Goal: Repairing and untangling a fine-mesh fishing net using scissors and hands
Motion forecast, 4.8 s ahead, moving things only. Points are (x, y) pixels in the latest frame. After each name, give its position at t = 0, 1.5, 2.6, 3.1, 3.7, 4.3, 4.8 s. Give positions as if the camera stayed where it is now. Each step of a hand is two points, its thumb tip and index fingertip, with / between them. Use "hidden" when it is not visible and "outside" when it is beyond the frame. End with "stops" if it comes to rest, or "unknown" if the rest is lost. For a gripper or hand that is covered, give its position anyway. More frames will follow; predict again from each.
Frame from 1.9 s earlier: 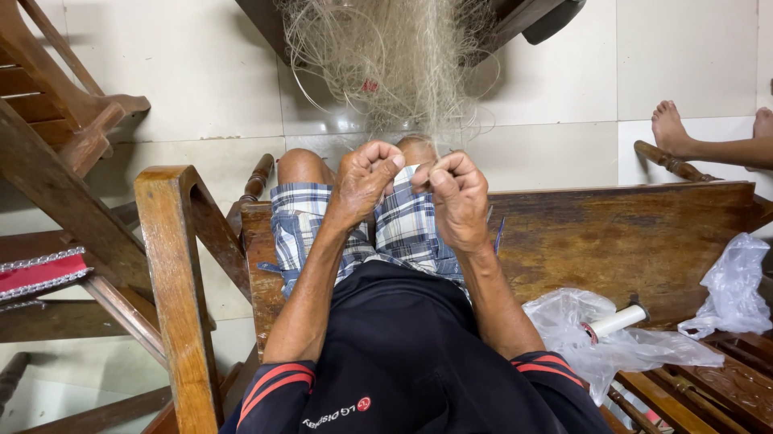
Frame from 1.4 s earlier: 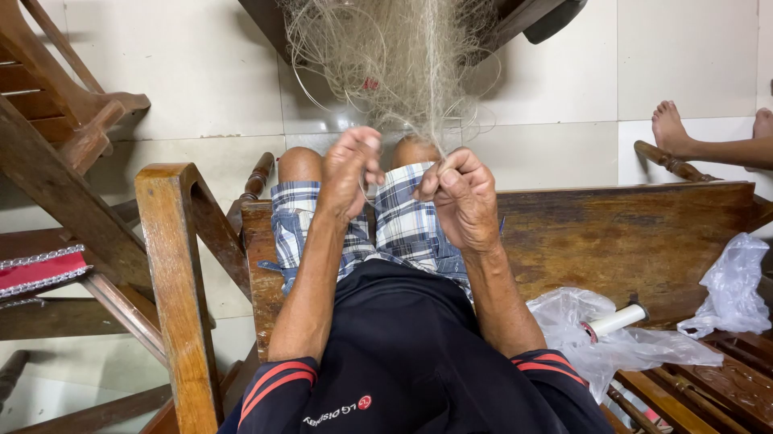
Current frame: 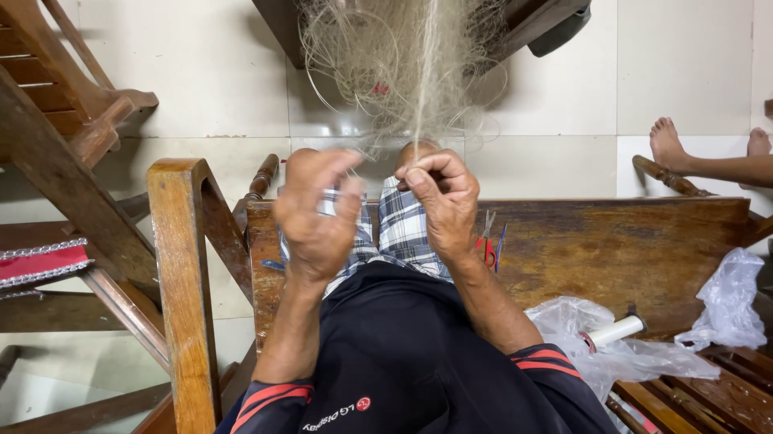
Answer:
tangled pale fine-mesh fishing net: (405, 66) (402, 67) (396, 59) (385, 59) (381, 57) (387, 69) (391, 71)
left hand: (351, 175)/(349, 147) (257, 113)/(276, 109) (264, 109)/(274, 106) (295, 156)/(287, 130) (287, 169)/(286, 147) (310, 145)/(322, 143) (320, 149)/(334, 149)
right hand: (413, 170)/(414, 172) (490, 152)/(469, 144) (614, 120)/(593, 98) (565, 125)/(547, 111) (541, 124)/(519, 111) (550, 118)/(520, 92) (441, 150)/(416, 112)

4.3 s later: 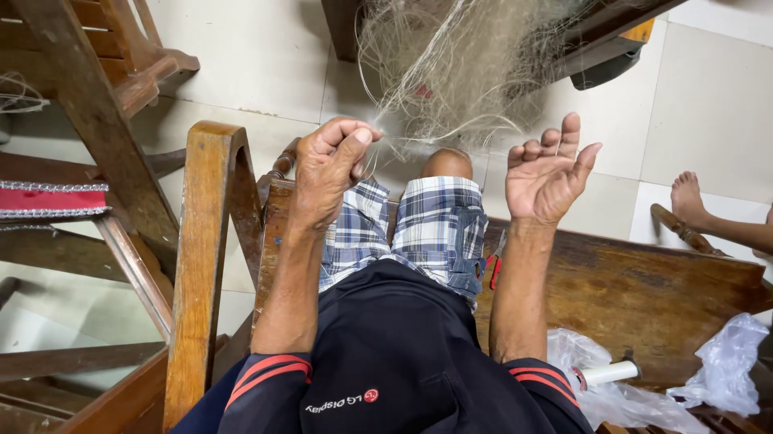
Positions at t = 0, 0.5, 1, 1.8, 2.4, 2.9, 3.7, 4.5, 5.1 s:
tangled pale fine-mesh fishing net: (457, 70) (461, 73) (456, 74) (462, 71) (474, 75) (478, 70) (476, 74) stops
left hand: (366, 131)/(376, 131) (375, 136)/(387, 139) (368, 140)/(381, 143) (363, 114)/(372, 125) (388, 103)/(396, 115) (350, 79)/(362, 87) (360, 95)/(370, 110) (403, 86)/(411, 101) (395, 80)/(405, 87)
right hand: (597, 148)/(572, 117) (488, 159)/(466, 119) (442, 135)/(436, 135) (465, 148)/(460, 148) (486, 162)/(482, 165) (545, 152)/(541, 153) (563, 144)/(558, 144) (575, 155)/(566, 158) (561, 161)/(552, 162)

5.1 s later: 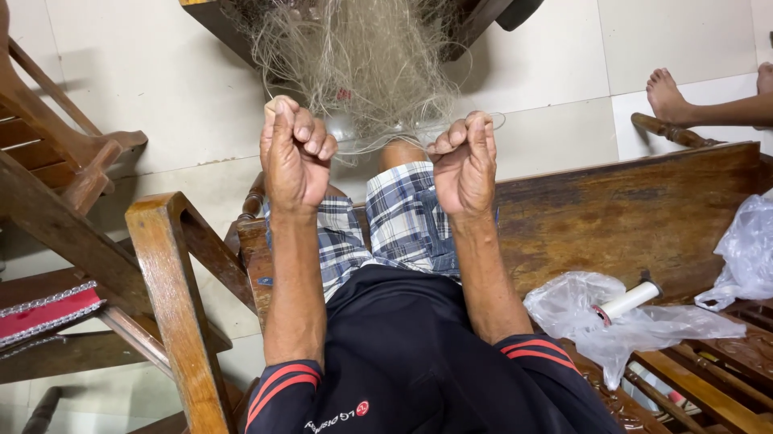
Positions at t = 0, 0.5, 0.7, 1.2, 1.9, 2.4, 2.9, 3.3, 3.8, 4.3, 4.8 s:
tangled pale fine-mesh fishing net: (362, 70) (363, 66) (365, 61) (364, 60) (363, 66) (345, 63) (341, 68) (334, 69) (336, 72) (346, 68) (338, 71)
left hand: (279, 103)/(292, 106) (371, 134)/(368, 132) (357, 123)/(355, 129) (291, 95)/(302, 113) (285, 106)/(297, 118) (279, 106)/(300, 116) (281, 111)/(303, 117) (291, 113)/(309, 118) (292, 113)/(313, 114) (303, 115)/(322, 117) (308, 118)/(322, 120)
right hand: (480, 120)/(472, 124) (498, 110)/(488, 118) (496, 91)/(488, 96) (505, 77)/(498, 83) (530, 88)/(525, 90) (533, 77)/(523, 82) (504, 80)/(496, 77) (441, 141)/(421, 107) (408, 161)/(421, 135) (373, 143)/(348, 136) (368, 145)/(368, 141)

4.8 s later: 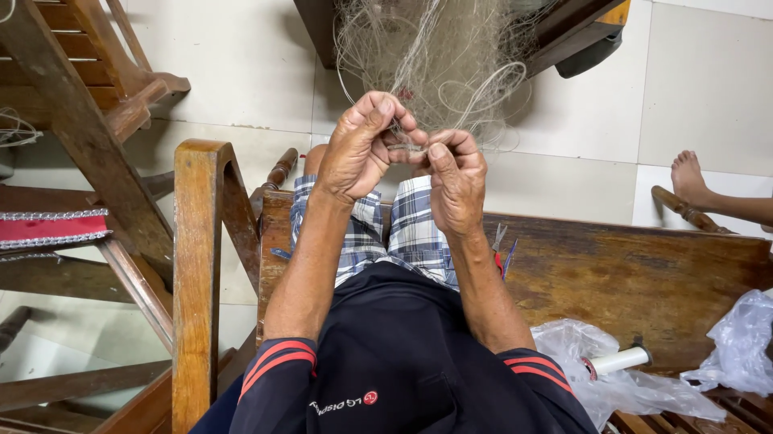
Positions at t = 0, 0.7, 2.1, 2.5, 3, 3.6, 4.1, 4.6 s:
tangled pale fine-mesh fishing net: (430, 68) (433, 67) (436, 75) (433, 85) stops
left hand: (389, 103)/(400, 109) (424, 146)/(417, 127) (453, 155)/(445, 150) (422, 163)/(422, 169) (421, 159)/(421, 168) (435, 166)/(434, 168) (413, 165)/(411, 171) (406, 158)/(407, 164)
right hand: (435, 144)/(435, 140) (451, 136)/(452, 135) (471, 142)/(475, 150) (444, 163)/(447, 168) (444, 164)/(444, 168) (450, 172)/(451, 178) (439, 169)/(444, 172) (431, 175)/(438, 176)

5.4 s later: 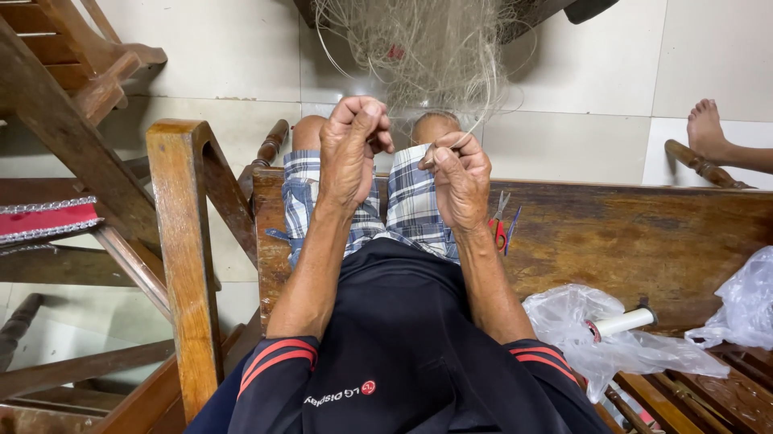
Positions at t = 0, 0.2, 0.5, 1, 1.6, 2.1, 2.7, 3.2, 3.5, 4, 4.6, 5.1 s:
tangled pale fine-mesh fishing net: (423, 51) (421, 49) (420, 48) (419, 45) (426, 36) (430, 37) (424, 41) (420, 44) (423, 48) (436, 51) (437, 60) (434, 61)
left hand: (374, 104)/(379, 106) (359, 98)/(366, 99) (356, 96)/(360, 101) (401, 86)/(417, 85) (393, 54)/(401, 60) (371, 22)/(373, 22) (348, 58)/(340, 46) (327, 66)/(317, 58) (307, 70)/(294, 62) (283, 54)/(272, 51) (287, 62)/(294, 53) (446, 127)/(460, 127)
right hand: (438, 148)/(441, 141) (443, 146)/(445, 140) (450, 143)/(449, 141) (481, 132)/(459, 121) (479, 135)/(479, 141) (531, 118)/(533, 124) (551, 100)/(551, 113) (547, 98)/(546, 112) (543, 102)/(539, 114) (532, 110)/(523, 115) (513, 131)/(506, 136) (511, 131)/(501, 135)

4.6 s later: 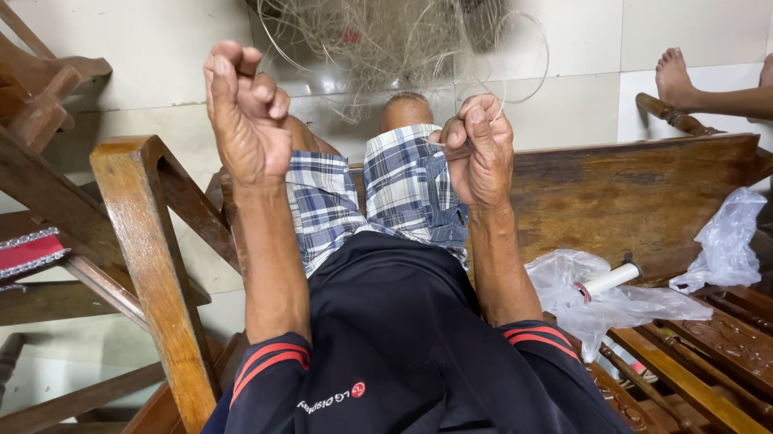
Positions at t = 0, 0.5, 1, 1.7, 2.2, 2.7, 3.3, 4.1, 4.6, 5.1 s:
left hand: (222, 64)/(229, 53) (405, 113)/(422, 111) (403, 113)/(407, 120) (413, 136)/(412, 126) (421, 136)/(421, 137) (412, 134)/(417, 138) (396, 130)/(404, 128) (366, 127)/(375, 125) (328, 131)/(337, 128) (295, 131)/(302, 128)
right hand: (473, 110)/(468, 114) (472, 109)/(463, 114) (477, 105)/(470, 108) (476, 105)/(468, 104) (475, 120)/(464, 111) (439, 135)/(446, 129) (439, 137)/(444, 134) (467, 129)/(460, 128) (481, 125)/(475, 120) (516, 109)/(495, 115)

